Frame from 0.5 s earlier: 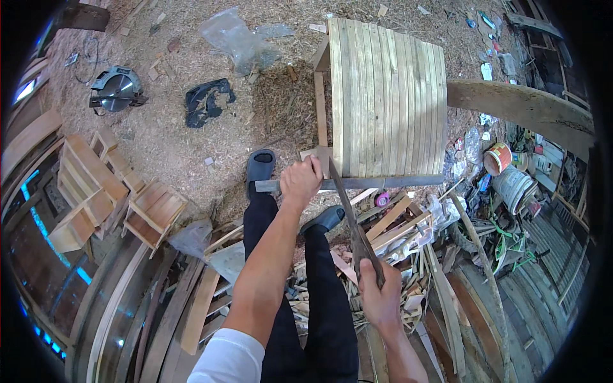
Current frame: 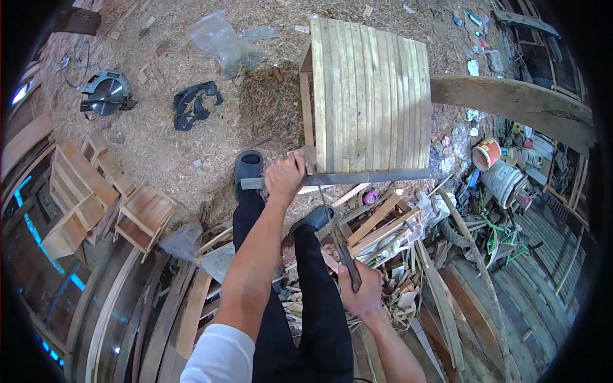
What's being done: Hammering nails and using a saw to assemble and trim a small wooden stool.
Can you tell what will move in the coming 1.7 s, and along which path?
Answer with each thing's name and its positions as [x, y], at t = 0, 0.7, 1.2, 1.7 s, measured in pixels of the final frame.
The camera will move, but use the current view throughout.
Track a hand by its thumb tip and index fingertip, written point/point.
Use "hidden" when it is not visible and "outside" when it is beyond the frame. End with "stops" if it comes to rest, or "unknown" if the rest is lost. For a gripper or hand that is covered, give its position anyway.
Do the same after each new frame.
hand saw: [339, 239] [340, 213] [328, 183] [324, 182]
right hand: [340, 267]/[348, 277] [351, 243]/[351, 257] [335, 204]/[334, 222] [330, 200]/[331, 217]

